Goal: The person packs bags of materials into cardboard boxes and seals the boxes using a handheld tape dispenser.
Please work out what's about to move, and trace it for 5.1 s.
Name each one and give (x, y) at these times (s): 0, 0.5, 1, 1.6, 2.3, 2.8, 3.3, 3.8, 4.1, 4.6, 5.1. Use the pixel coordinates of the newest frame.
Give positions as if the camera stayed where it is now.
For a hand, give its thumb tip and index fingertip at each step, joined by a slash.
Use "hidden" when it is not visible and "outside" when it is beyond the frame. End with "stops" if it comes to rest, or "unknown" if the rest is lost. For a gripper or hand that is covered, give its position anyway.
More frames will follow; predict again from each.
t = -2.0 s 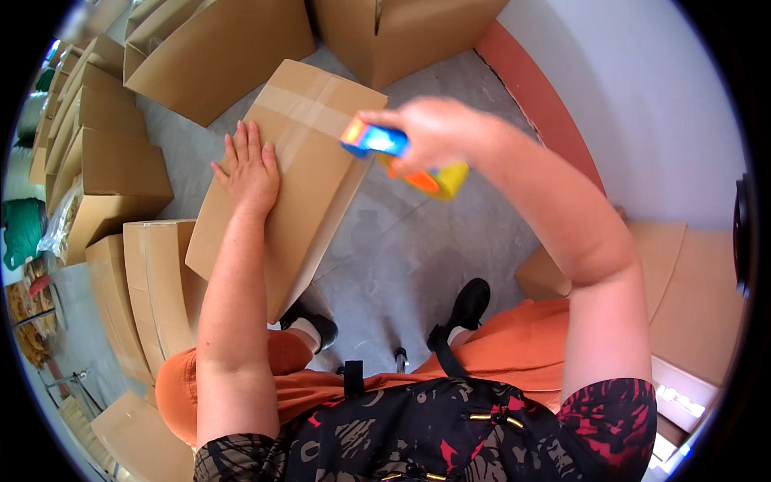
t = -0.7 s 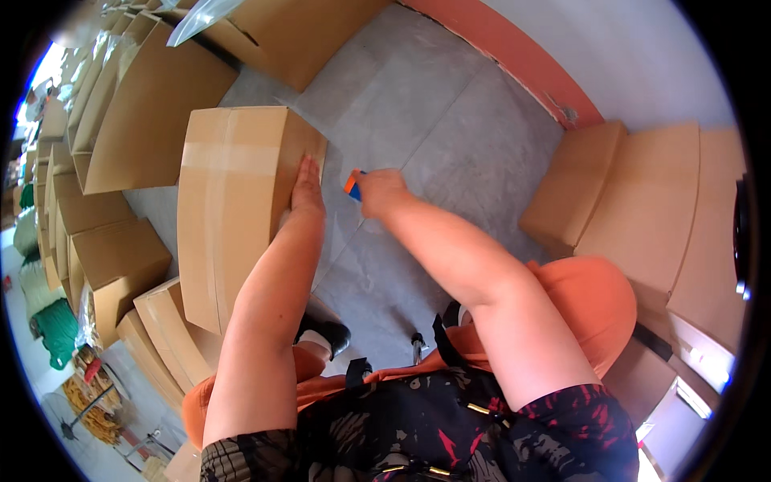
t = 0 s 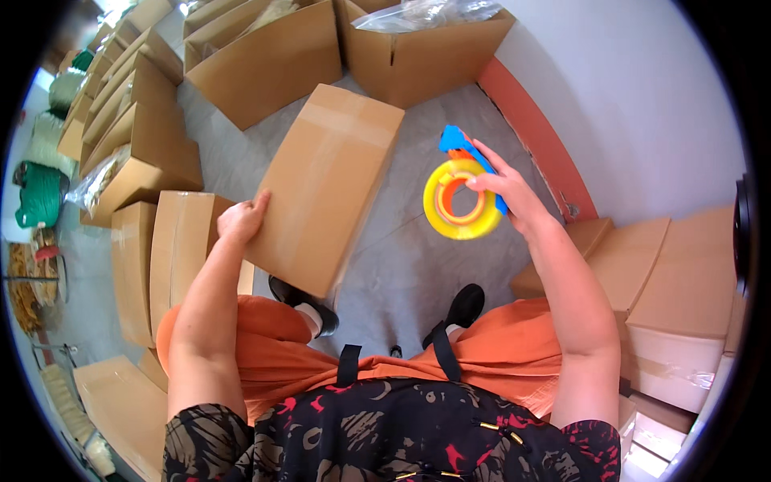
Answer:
taped cardboard box: (323, 190) (336, 197) (336, 197) (336, 197) (369, 182) (364, 187) (372, 180) (331, 148) (302, 150) (307, 165) (326, 168)
blue and orange tape dispenser with yellow roll: (464, 187) (420, 246) (385, 260) (435, 247) (438, 253) (442, 252) (434, 254) (269, 182) (241, 207) (356, 205) (416, 217)
left hand: (270, 192)/(254, 207) (332, 182)/(330, 174) (342, 225)/(353, 227) (245, 198)/(247, 201) (303, 223)/(299, 222) (336, 225)/(316, 206) (324, 193)/(327, 198) (235, 183)/(251, 183) (232, 210)/(250, 209) (239, 197)/(253, 202) (283, 197)/(272, 196)
right hand: (475, 181)/(472, 146) (433, 274)/(426, 200) (409, 284)/(380, 220) (446, 267)/(418, 212) (449, 274)/(423, 229) (454, 271)/(440, 231) (448, 272)/(430, 232) (284, 193)/(264, 160) (256, 206)/(253, 196) (370, 211)/(343, 188) (432, 233)/(408, 202)

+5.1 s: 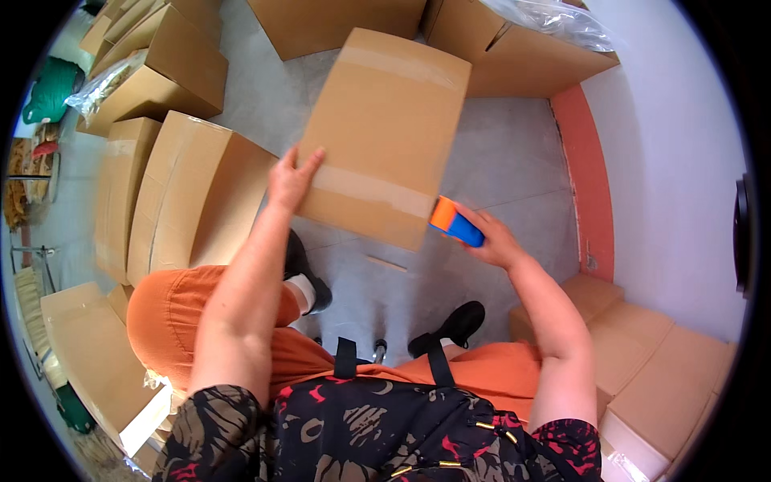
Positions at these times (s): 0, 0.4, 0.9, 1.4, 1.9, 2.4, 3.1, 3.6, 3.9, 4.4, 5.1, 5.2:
taped cardboard box: (382, 137) (440, 193) (388, 154) (347, 116) (342, 137) (367, 138) (367, 138) (367, 138) (350, 131) (423, 180) (591, 271) (591, 271)
blue and orange tape dispenser with yellow roll: (458, 224) (498, 289) (386, 235) (281, 197) (437, 263) (400, 241) (401, 254) (429, 193) (375, 174) (437, 233) (584, 297) (586, 298)
left hand: (320, 152)/(305, 144) (380, 204)/(367, 193) (295, 151)/(290, 154) (239, 151)/(258, 150) (291, 162)/(262, 129) (349, 207)/(359, 164) (336, 237)/(352, 216) (364, 144)/(376, 144) (243, 135)/(242, 128) (345, 176)/(329, 161) (553, 241)/(551, 220) (554, 243)/(552, 221)
right hand: (467, 245)/(456, 206) (505, 304)/(500, 273) (419, 262)/(386, 199) (281, 200)/(282, 188) (449, 283)/(425, 237) (413, 259)/(393, 225) (378, 254)/(376, 220) (450, 199)/(434, 183) (384, 183)/(378, 165) (443, 243)/(452, 227) (595, 301)/(592, 298) (595, 301)/(591, 300)

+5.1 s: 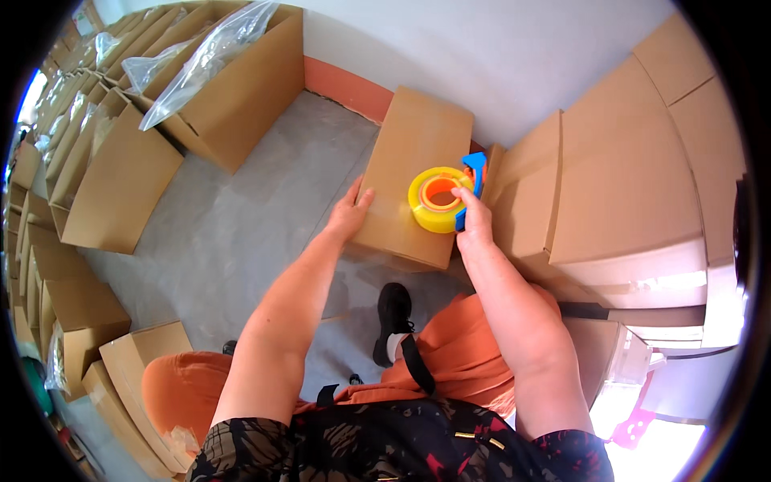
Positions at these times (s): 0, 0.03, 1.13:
blue and orange tape dispenser with yellow roll: (447, 195) (450, 194) (347, 156)
left hand: (368, 191)/(358, 176) (369, 192)/(360, 177) (308, 151)/(299, 133)
right hand: (457, 188)/(459, 186) (457, 188)/(460, 187) (364, 154)/(365, 146)

